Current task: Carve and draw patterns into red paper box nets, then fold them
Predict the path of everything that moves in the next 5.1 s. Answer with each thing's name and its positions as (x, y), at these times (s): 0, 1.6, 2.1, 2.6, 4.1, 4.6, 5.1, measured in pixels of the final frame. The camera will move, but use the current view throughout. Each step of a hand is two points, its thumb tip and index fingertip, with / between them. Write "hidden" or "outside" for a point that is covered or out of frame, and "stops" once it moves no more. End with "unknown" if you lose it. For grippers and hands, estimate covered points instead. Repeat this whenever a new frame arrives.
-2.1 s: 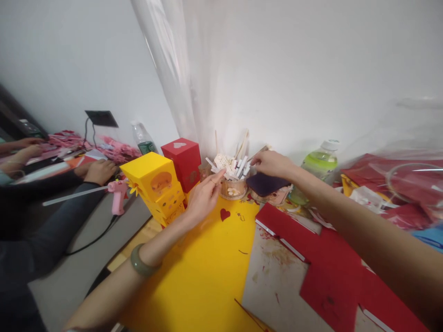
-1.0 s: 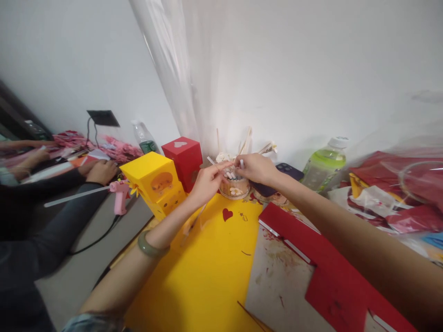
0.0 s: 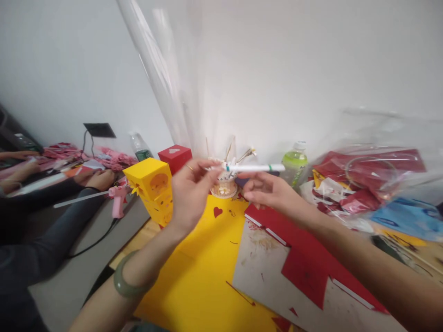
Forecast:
white marker with green tip: (253, 168) (372, 282) (359, 290) stops
white marker cap: (221, 167) hidden (275, 264) stops
left hand: (219, 167)/(217, 165) (283, 271)/(292, 275) (290, 278)/(288, 278) (292, 280)/(289, 276) (293, 279)/(284, 276) (290, 279)/(285, 275) (292, 279)/(278, 274)
right hand: (241, 192)/(238, 183) (325, 271)/(338, 280) (319, 276)/(332, 285) stops

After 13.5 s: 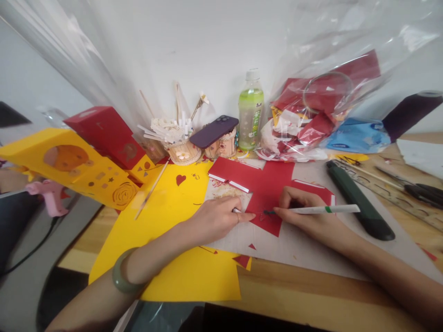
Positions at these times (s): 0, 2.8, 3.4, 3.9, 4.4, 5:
white marker with green tip: (314, 210) outside hidden hidden hidden hidden
red paper box net: (273, 188) (273, 188) (273, 188) (273, 188) (271, 189) (291, 206)
white marker cap: (237, 210) outside hidden hidden hidden hidden
left hand: (252, 218)/(247, 218) outside (156, 122)/(152, 112) (206, 152)/(212, 147) (262, 210)/(255, 194) (281, 255)/(256, 223)

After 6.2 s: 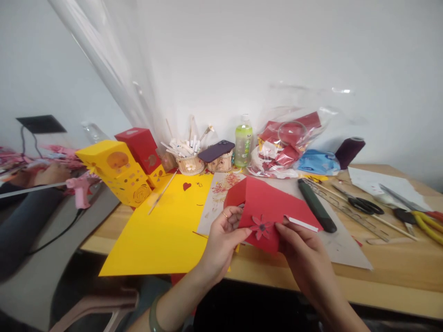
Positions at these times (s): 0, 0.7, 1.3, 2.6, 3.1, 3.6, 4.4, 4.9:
red paper box net: (264, 207) (262, 207) (262, 208) (259, 220) (250, 211) (249, 215) (248, 214) (244, 211)
left hand: (253, 229)/(243, 214) (256, 229)/(248, 219) (258, 229)/(254, 219) (255, 232)/(261, 225) (254, 228)/(265, 215) (253, 228)/(261, 213) stops
right hand: (274, 224)/(273, 225) (269, 234)/(265, 225) (269, 229)/(265, 221) (269, 230)/(263, 227) (280, 233)/(273, 218) (275, 237)/(265, 221) (286, 234)/(277, 218) (270, 242)/(261, 226)

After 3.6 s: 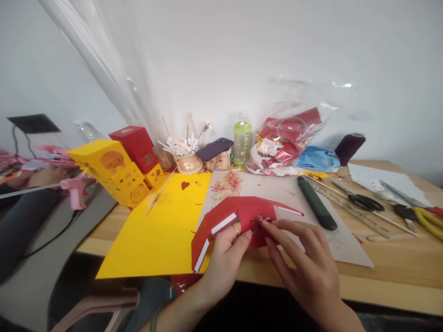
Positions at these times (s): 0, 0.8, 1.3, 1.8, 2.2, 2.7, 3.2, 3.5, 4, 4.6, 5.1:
left hand: (253, 228)/(260, 212) (253, 225)/(258, 215) (253, 223)/(258, 213) (254, 225)/(262, 218) (256, 229)/(264, 224) (259, 231)/(268, 224) (258, 236)/(269, 222) (254, 233)/(264, 219) (255, 237)/(265, 225) (255, 234)/(270, 219) (248, 228)/(256, 215)
right hand: (275, 236)/(265, 221) (286, 233)/(277, 217) (270, 242)/(260, 226) (282, 239)/(271, 235) (278, 240)/(266, 235) (277, 244)/(273, 240) (274, 239)/(270, 240) (266, 238)/(267, 239) (276, 237)/(270, 239) (275, 237)/(254, 232) (302, 230)/(287, 228)

